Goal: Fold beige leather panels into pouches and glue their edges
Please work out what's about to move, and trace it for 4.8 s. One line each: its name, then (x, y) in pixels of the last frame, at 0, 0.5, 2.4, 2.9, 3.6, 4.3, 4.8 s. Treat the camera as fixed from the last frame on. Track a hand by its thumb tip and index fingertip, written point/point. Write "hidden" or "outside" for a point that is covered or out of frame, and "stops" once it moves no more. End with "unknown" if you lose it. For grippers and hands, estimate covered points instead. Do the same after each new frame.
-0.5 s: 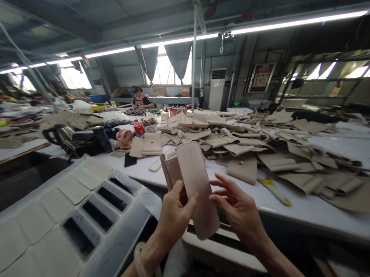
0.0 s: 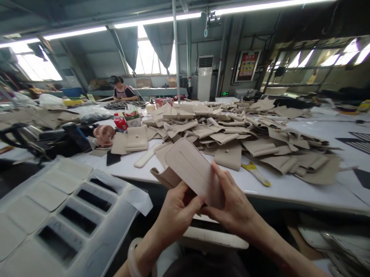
rounded cream panel with attached beige divider: (194, 173) (204, 189) (202, 219) (206, 220) (207, 220) (211, 220) (210, 222)
beige leather pouch body: (211, 235) (211, 235) (199, 232) (203, 236) (203, 235) (207, 234) (206, 237)
left hand: (204, 196)/(205, 187) (169, 198)/(166, 178) unknown
right hand: (205, 204)/(213, 162) (219, 214)/(222, 178) (188, 228)/(177, 220) (188, 231)/(176, 227) (191, 227)/(178, 221) stops

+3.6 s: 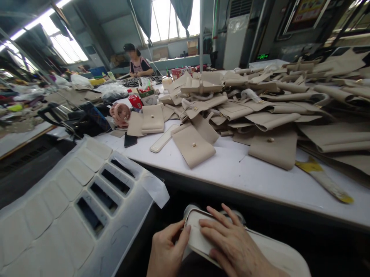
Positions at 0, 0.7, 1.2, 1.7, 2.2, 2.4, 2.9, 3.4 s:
rounded cream panel with attached beige divider: (243, 248) (250, 250) (248, 252) (243, 244) (236, 236) (237, 235) (248, 248) (250, 256)
beige leather pouch body: (234, 263) (243, 265) (240, 264) (243, 240) (242, 225) (244, 223) (249, 248) (248, 267)
left hand: (191, 228)/(192, 221) (192, 222)/(194, 227) (186, 220)/(187, 221) (191, 217)/(197, 213) (196, 218)/(202, 215) (198, 217)/(203, 213) (192, 217)/(200, 209) (193, 218)/(194, 199)
right hand: (217, 250)/(199, 236) (217, 252)/(198, 239) (219, 252)/(198, 240) (214, 244)/(199, 235) (207, 235)/(201, 230) (207, 232)/(201, 230) (207, 248)/(199, 236) (218, 264)/(197, 228)

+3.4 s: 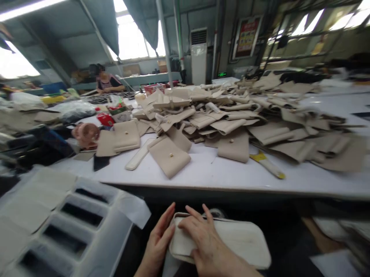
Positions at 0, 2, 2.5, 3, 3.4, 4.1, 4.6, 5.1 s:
rounded cream panel with attached beige divider: (221, 240) (221, 237) (216, 238) (214, 239) (210, 240) (208, 233) (216, 236) (221, 242)
beige leather pouch body: (219, 250) (219, 217) (213, 218) (215, 216) (212, 216) (212, 245) (219, 251) (226, 256)
left hand: (173, 225)/(173, 207) (264, 268)/(261, 240) (262, 271)/(257, 239) (263, 275)/(258, 242) (263, 273)/(257, 248) (251, 246)/(254, 247) (257, 236)/(257, 243) (253, 225)/(265, 236)

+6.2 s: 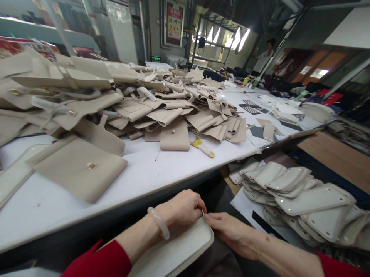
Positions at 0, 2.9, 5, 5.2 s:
rounded cream panel with attached beige divider: (171, 252) (168, 248) (163, 257) (167, 254)
beige leather pouch body: (176, 265) (164, 228) (164, 275) (168, 271)
left hand: (199, 213)/(207, 218) (202, 246)/(190, 217) (129, 224)/(129, 231) (130, 254)/(134, 243)
right hand: (205, 217)/(200, 229) (159, 201)/(162, 205) (143, 246)/(134, 236) (170, 233)/(157, 226)

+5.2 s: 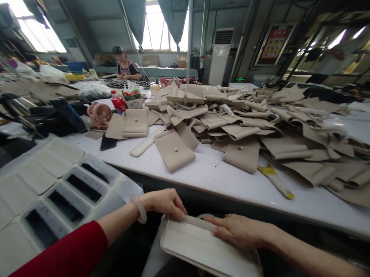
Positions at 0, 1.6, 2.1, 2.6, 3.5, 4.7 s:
beige leather pouch body: (205, 262) (200, 258) (204, 255) (199, 255) (205, 263) (199, 262)
left hand: (185, 219)/(186, 216) (236, 276)/outside (232, 268)/outside (231, 266)/(228, 276) (222, 274)/outside (187, 255)/(184, 255)
right hand: (216, 232)/(205, 219) (234, 244)/(217, 235) unknown

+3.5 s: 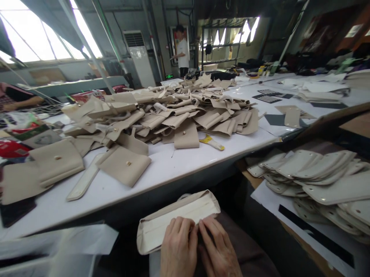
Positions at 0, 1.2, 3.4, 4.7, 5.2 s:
rounded cream panel with attached beige divider: (178, 221) (176, 220) (179, 218) (189, 208) (188, 213)
beige leather pouch body: (180, 231) (177, 234) (184, 231) (191, 218) (188, 210)
left hand: (193, 227)/(195, 232) (166, 239)/(164, 240) (145, 227)/(130, 206) (189, 215)/(190, 189) (225, 179)/(229, 212)
right hand: (207, 245)/(200, 226) (189, 254)/(178, 236) (228, 216)/(227, 215) unknown

